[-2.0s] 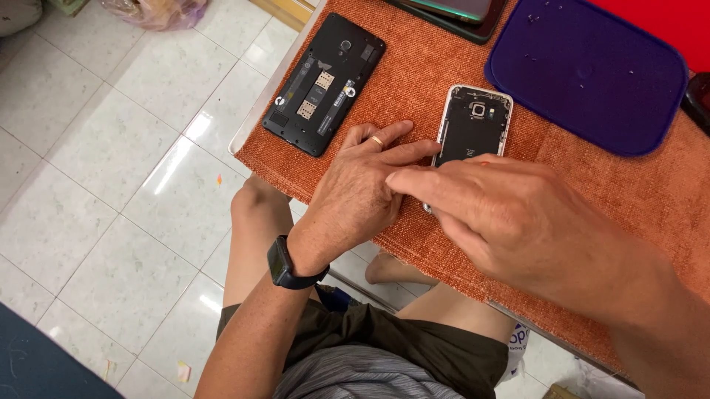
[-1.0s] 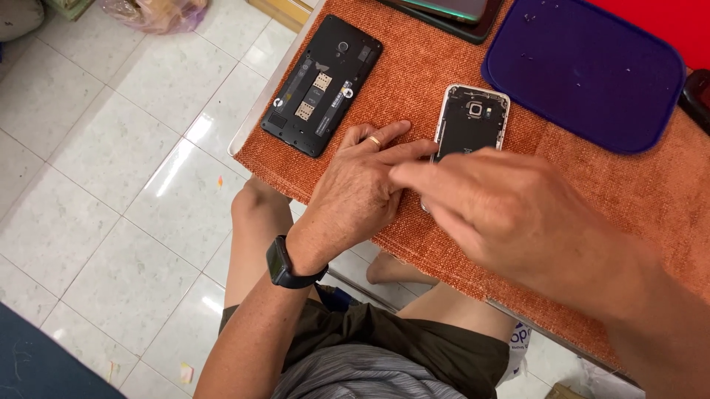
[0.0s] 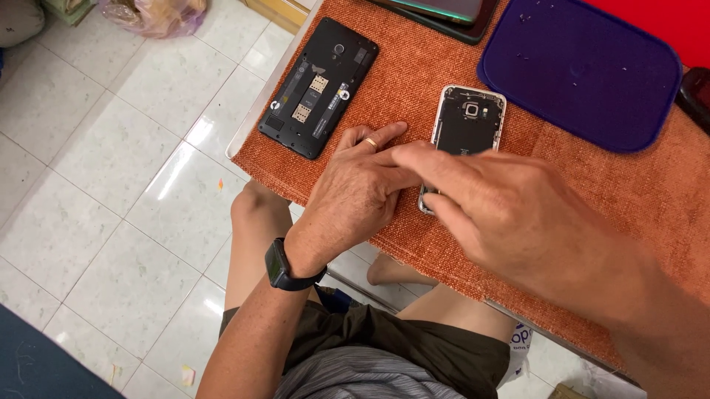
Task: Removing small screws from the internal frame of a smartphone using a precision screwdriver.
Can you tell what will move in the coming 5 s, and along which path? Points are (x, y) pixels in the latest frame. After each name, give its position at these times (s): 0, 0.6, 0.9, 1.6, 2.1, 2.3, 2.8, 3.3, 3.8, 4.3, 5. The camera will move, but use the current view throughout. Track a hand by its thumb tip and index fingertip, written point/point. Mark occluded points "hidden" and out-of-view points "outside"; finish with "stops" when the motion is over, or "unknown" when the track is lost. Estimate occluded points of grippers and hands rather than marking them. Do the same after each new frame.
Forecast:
gold precision screwdriver: (434, 192) hidden hidden hidden (444, 189) (448, 194) hidden hidden hidden hidden hidden
left hand: (405, 168)/(426, 187) (409, 177)/(441, 176) (412, 177)/(432, 176) (407, 175)/(432, 168) (400, 170)/(438, 177) (404, 170)/(441, 174) (412, 177)/(429, 182) (413, 185)/(439, 173) (417, 180)/(430, 177) (401, 179)/(430, 176) (410, 180)/(431, 177)
right hand: (431, 199)/(395, 145) (435, 197)/(436, 200) (441, 204)/(401, 188) (429, 197)/(388, 182) (427, 192)/(406, 153) (419, 181)/(427, 163) (430, 191)/(400, 180) (435, 213)/(390, 198) (421, 187)/(408, 190) (426, 201)/(388, 190) (429, 202)/(392, 198)

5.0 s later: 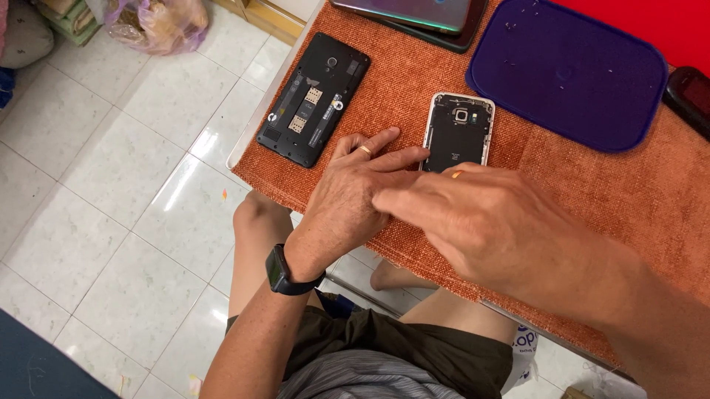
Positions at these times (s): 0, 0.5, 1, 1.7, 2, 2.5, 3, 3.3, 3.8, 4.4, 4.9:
left hand: (404, 184)/(424, 180) (404, 182)/(426, 180) (406, 186)/(425, 180) (413, 190)/(426, 181) (407, 188)/(425, 181) (394, 178)/(437, 173) (386, 178)/(430, 172) (402, 178)/(422, 178) (396, 181)/(424, 175) (402, 182)/(432, 175) (399, 184)/(426, 179)
right hand: (419, 204)/(383, 201) (416, 186)/(399, 182) (393, 224)/(387, 204) (388, 238)/(379, 204) (376, 281)/(376, 207) (419, 193)/(394, 159) (419, 184)/(397, 165) (427, 197)/(405, 202) (425, 206)/(380, 193) (415, 187)/(412, 177) (409, 221)/(381, 197)

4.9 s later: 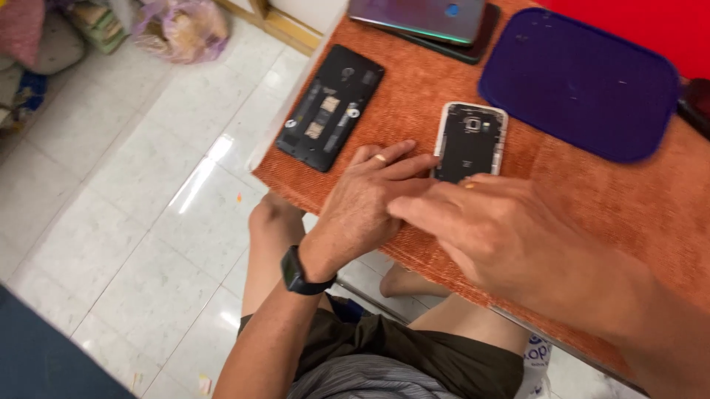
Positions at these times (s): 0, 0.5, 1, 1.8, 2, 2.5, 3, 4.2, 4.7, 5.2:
left hand: (411, 189)/(437, 185) (416, 186)/(425, 195) (411, 180)/(443, 186) (411, 186)/(435, 186) (423, 188)/(429, 193) (420, 186)/(436, 175) (416, 181)/(434, 190) (365, 327)/(410, 316) unknown
right hand: (419, 224)/(393, 200) (431, 204)/(411, 187) (430, 205)/(411, 163) (438, 222)/(392, 196) (430, 206)/(402, 186) (435, 204)/(398, 180) (435, 198)/(413, 178) (446, 211)/(416, 192) (449, 208)/(415, 184) (441, 201)/(426, 179)

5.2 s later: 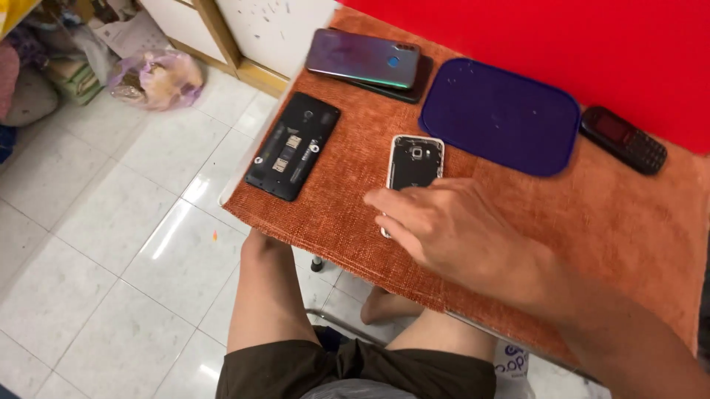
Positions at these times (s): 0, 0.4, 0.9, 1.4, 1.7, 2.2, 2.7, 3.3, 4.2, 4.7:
gold precision screwdriver: hidden hidden hidden hidden hidden (406, 211) (391, 215) (394, 220) (382, 225) (381, 228)
right hand: (384, 218)/(368, 200) (380, 218)/(355, 203) (384, 216)/(354, 194) (384, 210)/(364, 193) (382, 211)/(359, 197) (403, 219)/(366, 203) (386, 220)/(355, 204) (393, 226)/(363, 190) (384, 220)/(363, 200) (390, 224)/(361, 214)

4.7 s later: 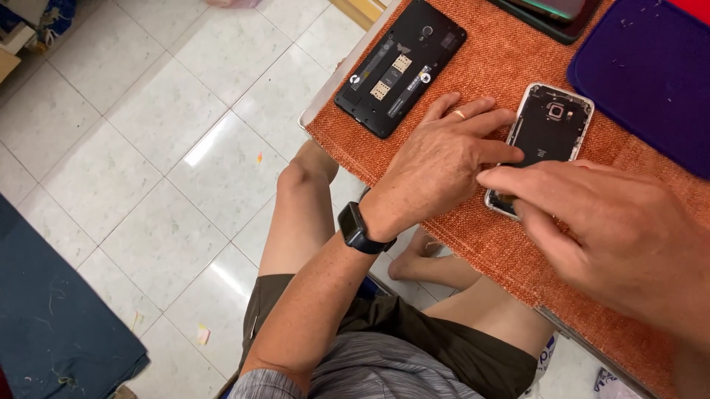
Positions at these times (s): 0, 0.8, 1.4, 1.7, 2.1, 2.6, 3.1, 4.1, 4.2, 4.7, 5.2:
gold precision screwdriver: (506, 198) (518, 186) hidden hidden hidden (529, 173) hidden hidden hidden hidden (525, 177)
right hand: (517, 195)/(485, 175) (511, 193)/(494, 167) (518, 200)/(482, 168) (521, 204)/(477, 173) (521, 193)/(480, 162) (513, 177)/(489, 147) (508, 163)/(507, 156) (506, 175)/(487, 133) (522, 176)/(485, 141) (511, 169)/(492, 144) (519, 173)/(492, 150)

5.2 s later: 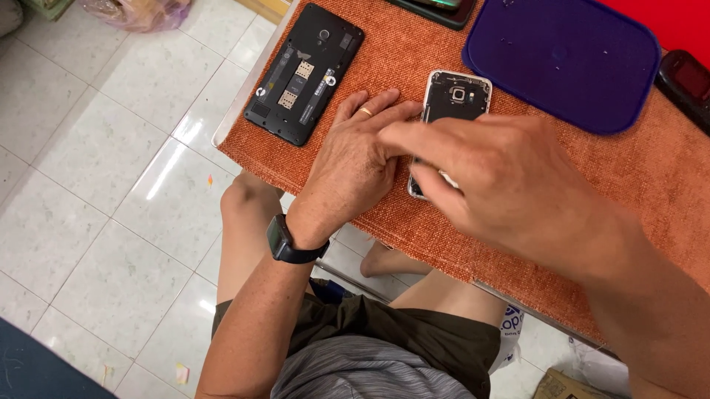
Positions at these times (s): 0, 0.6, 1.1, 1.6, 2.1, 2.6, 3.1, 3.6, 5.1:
right hand: (419, 159)/(387, 142) (414, 157)/(392, 143) (422, 175)/(368, 137) (411, 156)/(390, 135) (416, 164)/(373, 140) (412, 168)/(377, 137) (415, 171)/(375, 149) (414, 163)/(377, 148) (417, 154)/(404, 146)

